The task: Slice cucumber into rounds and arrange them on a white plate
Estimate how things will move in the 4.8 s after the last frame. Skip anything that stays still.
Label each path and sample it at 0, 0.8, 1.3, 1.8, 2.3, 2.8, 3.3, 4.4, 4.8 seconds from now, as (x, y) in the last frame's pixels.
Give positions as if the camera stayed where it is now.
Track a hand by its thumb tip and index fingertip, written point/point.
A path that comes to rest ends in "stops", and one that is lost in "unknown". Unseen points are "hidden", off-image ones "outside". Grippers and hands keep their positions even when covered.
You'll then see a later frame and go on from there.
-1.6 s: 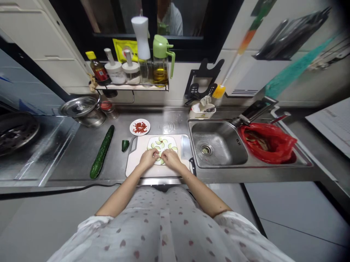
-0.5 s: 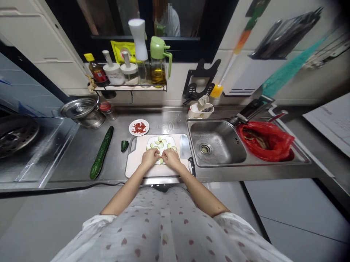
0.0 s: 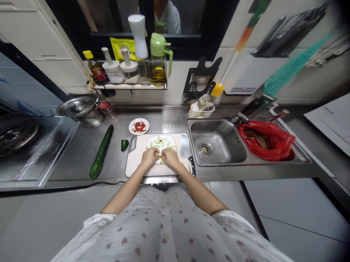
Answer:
small red chili piece: hidden hidden hidden hidden hidden (143, 128) (148, 134) (153, 140) hidden
left hand: (158, 156)/(158, 154) (142, 140)/(141, 139) (137, 133)/(137, 132) (140, 130)/(142, 128) (141, 128)/(140, 129) (143, 127)/(141, 127) (148, 131)/(148, 130) (153, 141)/(153, 139) (149, 146)/(150, 143)
right hand: (162, 155)/(162, 156) (176, 153)/(174, 154) (175, 153)/(172, 153) (176, 154)/(174, 155) (176, 155)/(174, 155) (173, 153)/(171, 153) (164, 142)/(162, 143) (156, 143)/(155, 144) (155, 146)/(155, 147)

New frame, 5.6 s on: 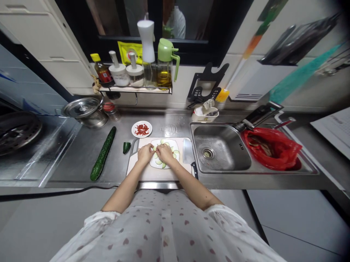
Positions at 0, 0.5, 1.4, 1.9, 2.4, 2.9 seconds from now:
left hand: (153, 151)/(154, 148) (152, 149)/(152, 147) (154, 150)/(153, 147) (145, 148)/(144, 146) (149, 157)/(148, 155) (151, 159)/(149, 156)
right hand: (157, 150)/(157, 151) (159, 150)/(159, 151) (156, 149)/(157, 150) (180, 147)/(178, 149) (179, 162)/(179, 159) (177, 161)/(178, 158)

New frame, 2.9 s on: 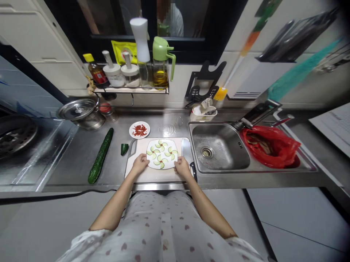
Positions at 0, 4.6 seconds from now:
left hand: (149, 160)/(148, 157) (155, 173)/(157, 164)

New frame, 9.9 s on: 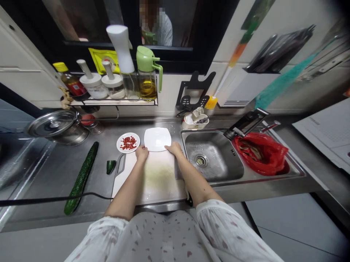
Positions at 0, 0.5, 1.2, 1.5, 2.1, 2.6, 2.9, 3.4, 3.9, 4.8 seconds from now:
short cucumber piece: (111, 166) (111, 166) (111, 166) (111, 164) (116, 164) (142, 175) (146, 176) stops
black-handled kitchen knife: (178, 173) (178, 173) (181, 172) (182, 173) (181, 173) (184, 175) (178, 173) (156, 180) (150, 183) (148, 181)
left hand: (146, 149)/(147, 146) (146, 148)/(145, 144) (126, 156)/(124, 152) (115, 164)/(108, 160) (119, 165)/(113, 159) (145, 178)/(143, 170) (148, 179)/(148, 173) stops
right hand: (165, 147)/(171, 146) (165, 146)/(171, 146) (183, 169)/(186, 167) (184, 176)/(188, 173) (181, 177)/(187, 175) (183, 177)/(186, 175) (183, 176)/(184, 174) (164, 182)/(164, 182) (160, 184)/(160, 184) (159, 185)/(158, 185)

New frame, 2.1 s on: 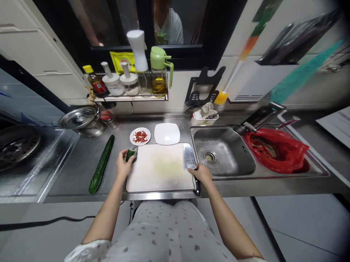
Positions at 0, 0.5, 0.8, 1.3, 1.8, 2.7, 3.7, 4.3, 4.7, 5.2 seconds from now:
short cucumber piece: (130, 154) (153, 165) (156, 167) stops
black-handled kitchen knife: (190, 162) (192, 162) (187, 160) (167, 163) (162, 165) (161, 165) (162, 167) (159, 163) stops
left hand: (133, 155)/(128, 150) (156, 167)/(154, 161) (159, 169)/(159, 163) stops
right hand: (189, 169)/(196, 168) (192, 169)/(195, 168) (192, 168)/(192, 166) (174, 172)/(174, 172) (170, 173)/(170, 174) (169, 174)/(168, 174) (170, 176)/(169, 176) (168, 172)/(165, 171) (169, 174)/(168, 174) (167, 171)/(165, 171)

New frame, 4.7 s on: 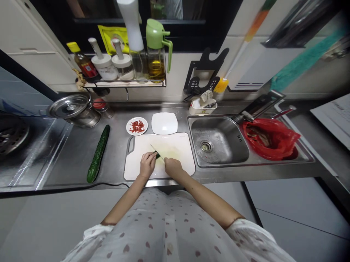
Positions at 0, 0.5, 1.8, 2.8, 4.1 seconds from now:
black-handled kitchen knife: (159, 154) (157, 152) (160, 154) (164, 155) (175, 162)
left hand: (155, 157)/(158, 153) (155, 157)/(158, 153) (155, 157)/(157, 153) (155, 157)/(156, 151) (165, 153)/(165, 153)
right hand: (168, 163)/(166, 163) (165, 160)/(163, 160) (167, 163)/(166, 163) (171, 163)/(170, 162) (176, 168)/(178, 160)

